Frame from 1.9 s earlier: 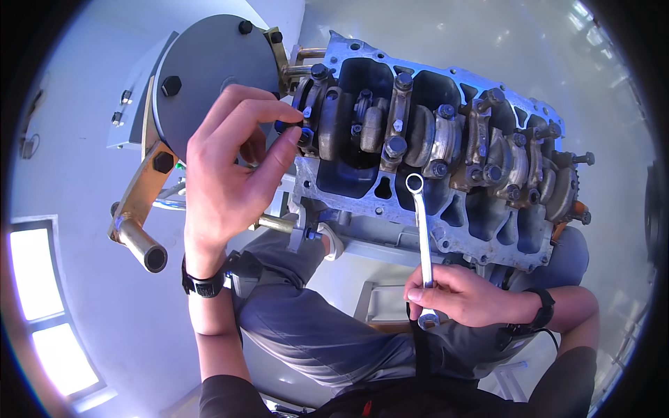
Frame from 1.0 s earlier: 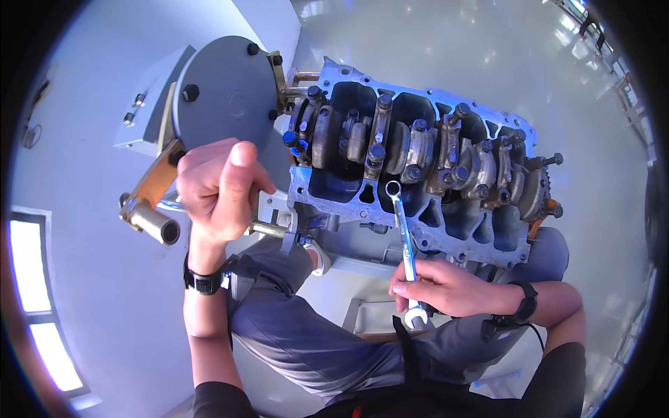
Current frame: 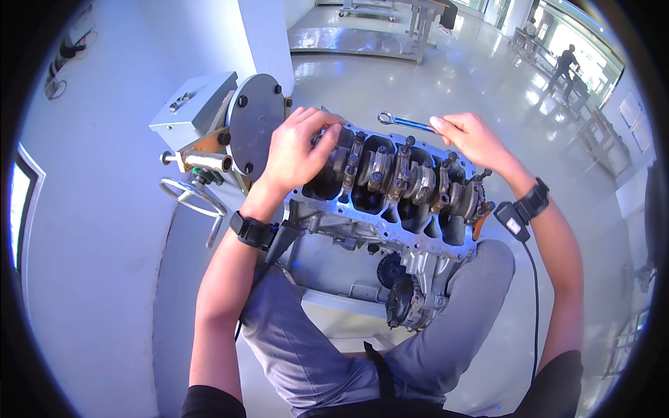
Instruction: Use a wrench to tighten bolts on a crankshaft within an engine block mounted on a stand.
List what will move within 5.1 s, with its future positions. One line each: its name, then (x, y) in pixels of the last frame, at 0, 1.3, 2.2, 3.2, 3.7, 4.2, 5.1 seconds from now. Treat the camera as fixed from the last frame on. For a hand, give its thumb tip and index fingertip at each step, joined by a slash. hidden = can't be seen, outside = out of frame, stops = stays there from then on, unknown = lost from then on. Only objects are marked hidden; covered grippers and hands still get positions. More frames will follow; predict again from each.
silver combination wrench: (426, 127) (375, 107) (329, 134) (383, 113) (393, 85) (395, 102) (309, 120)
left hand: (336, 124)/(336, 123) (351, 152)/(367, 146) (379, 170)/(387, 168) (345, 107)/(363, 108) (348, 123)/(355, 106) (366, 147)/(364, 139) (404, 181)/(385, 169)
right hand: (435, 118)/(448, 140) (377, 107)/(375, 96) (342, 133)/(330, 129) (383, 120)/(388, 121) (371, 92)/(366, 100) (379, 106)/(382, 108) (333, 130)/(321, 118)

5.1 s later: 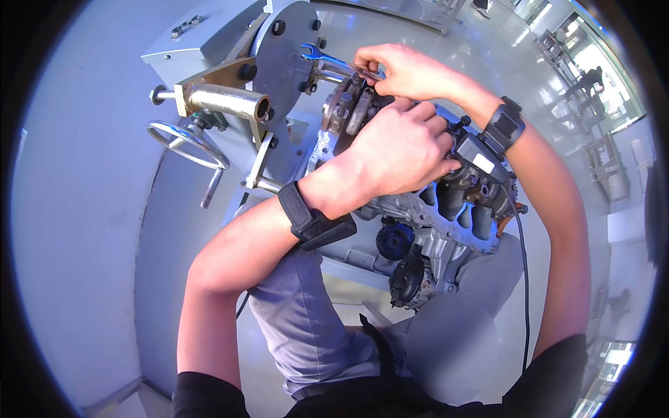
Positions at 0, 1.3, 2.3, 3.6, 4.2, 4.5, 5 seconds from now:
silver combination wrench: (345, 66) (447, 84) (445, 97) (428, 80) (400, 107) (448, 68) (484, 81)
left hand: (451, 162)/(431, 143) (386, 79)/(394, 69) (428, 120)/(406, 99) (444, 135)/(413, 113) (459, 210)/(454, 189) (459, 201)/(468, 188) (414, 95)/(427, 91)
right hand: (373, 83)/(360, 67) (457, 72)/(452, 74) (484, 96)/(474, 95) (432, 63)/(433, 64) (409, 67)/(402, 68) (475, 58)/(467, 56) (498, 74)/(477, 43)

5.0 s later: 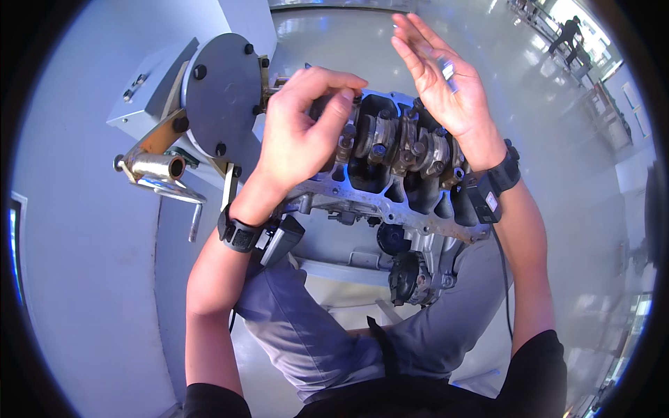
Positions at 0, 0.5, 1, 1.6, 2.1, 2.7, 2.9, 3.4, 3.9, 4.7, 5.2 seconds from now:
silver combination wrench: (431, 54) (439, 77) (444, 75) (415, 83) (406, 82) (407, 86) (395, 81) (334, 57) (288, 93) (353, 150) (399, 132)
left hand: (346, 94)/(361, 85) (334, 90)/(345, 80) (353, 97)/(358, 77) (362, 101)/(354, 81) (371, 120)/(357, 86) (384, 136)/(377, 90) (387, 136)/(376, 94) (401, 143)/(385, 109) (419, 177)/(390, 157) (438, 260)/(415, 245) (441, 277)/(414, 261)
right hand: (443, 42)/(413, 15) (453, 52)/(420, 54) (467, 55)/(440, 57) (423, 70)/(417, 68) (454, 71)/(453, 67) (435, 66)/(434, 71) (413, 54)/(412, 57) (321, 54)/(320, 28) (294, 100)/(285, 89) (344, 158)/(357, 136) (405, 160)/(403, 144)

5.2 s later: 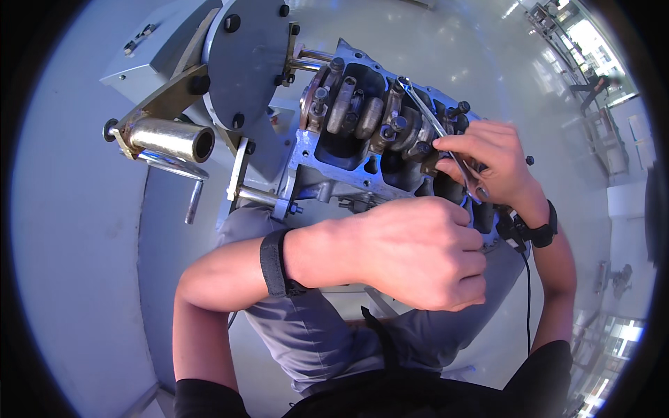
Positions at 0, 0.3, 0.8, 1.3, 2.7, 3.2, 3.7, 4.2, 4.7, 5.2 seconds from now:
silver combination wrench: (443, 134) (451, 131) (463, 125) (470, 109) (328, 83) (344, 127) (436, 139) (457, 114) (448, 94) (408, 41)
left hand: (471, 288)/(451, 272) (473, 281)/(458, 265) (438, 110)/(421, 86) (439, 126)/(419, 87) (437, 137)/(426, 92) (420, 208)/(429, 153) (406, 98)/(438, 85) (359, 98)/(400, 74) (357, 98)/(402, 77) (362, 107)/(401, 82)
right hand: (442, 163)/(447, 148) (461, 181)/(461, 158) (501, 162)/(491, 152) (504, 115)/(500, 109) (317, 93)/(317, 78) (356, 130)/(356, 116) (432, 181)/(444, 162) (493, 144)/(488, 140) (479, 116)/(479, 101) (439, 72)/(427, 36)

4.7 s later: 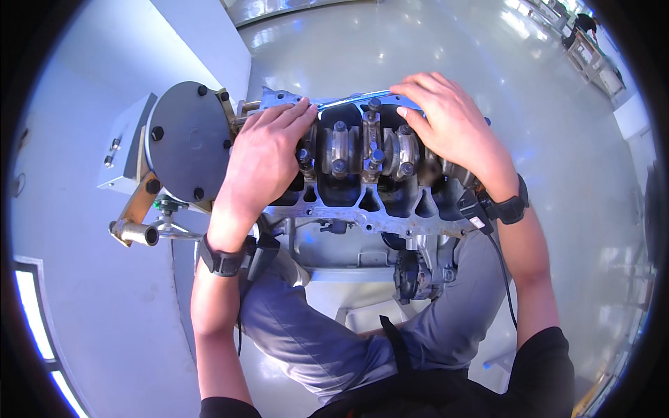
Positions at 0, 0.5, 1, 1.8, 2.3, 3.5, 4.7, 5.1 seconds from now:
silver combination wrench: (366, 96) (296, 72) (261, 96) (265, 130) (256, 134) (270, 155) (369, 103) (354, 78)
left hand: (282, 141)/(313, 103) (290, 145)/(315, 108) (296, 147)/(317, 120) (255, 151)/(246, 118) (241, 141)/(238, 119) (259, 189)/(262, 163) (283, 128)/(307, 103) (298, 129)/(321, 102)
right hand: (405, 103)/(401, 87) (337, 84)/(309, 58) (315, 102)/(299, 79) (315, 123)/(304, 112) (311, 129)/(299, 112) (317, 169)/(304, 140) (410, 99)/(414, 92) (368, 62)/(362, 56)

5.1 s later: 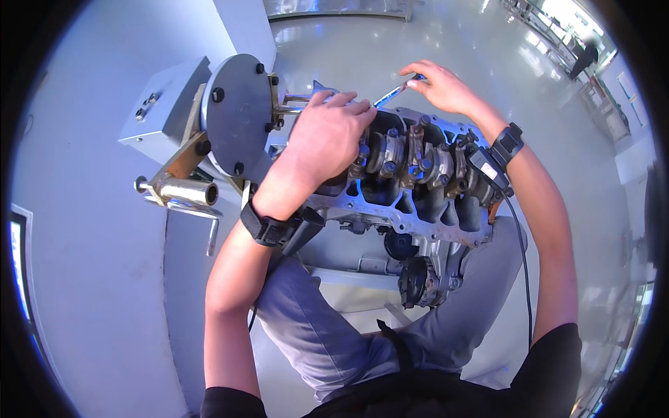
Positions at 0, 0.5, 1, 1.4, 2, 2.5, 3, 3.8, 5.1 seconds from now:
silver combination wrench: (395, 92) (371, 80) (331, 65) (296, 74) (333, 105) (378, 149) (410, 102) (332, 78) (419, 164)
left hand: (347, 127)/(372, 107) (356, 135)/(372, 111) (360, 133)/(373, 111) (358, 138)/(370, 114) (399, 199)/(420, 189) (358, 185)/(381, 185) (341, 128)/(355, 119) (423, 216)/(428, 211) (392, 193)/(400, 174)
right hand: (411, 80)/(405, 74) (341, 54)/(341, 39) (330, 61)/(306, 46) (298, 76)/(287, 67) (298, 145)/(280, 144) (396, 198)/(391, 193) (448, 99)/(436, 90) (339, 74)/(329, 75) (417, 198)/(402, 190)

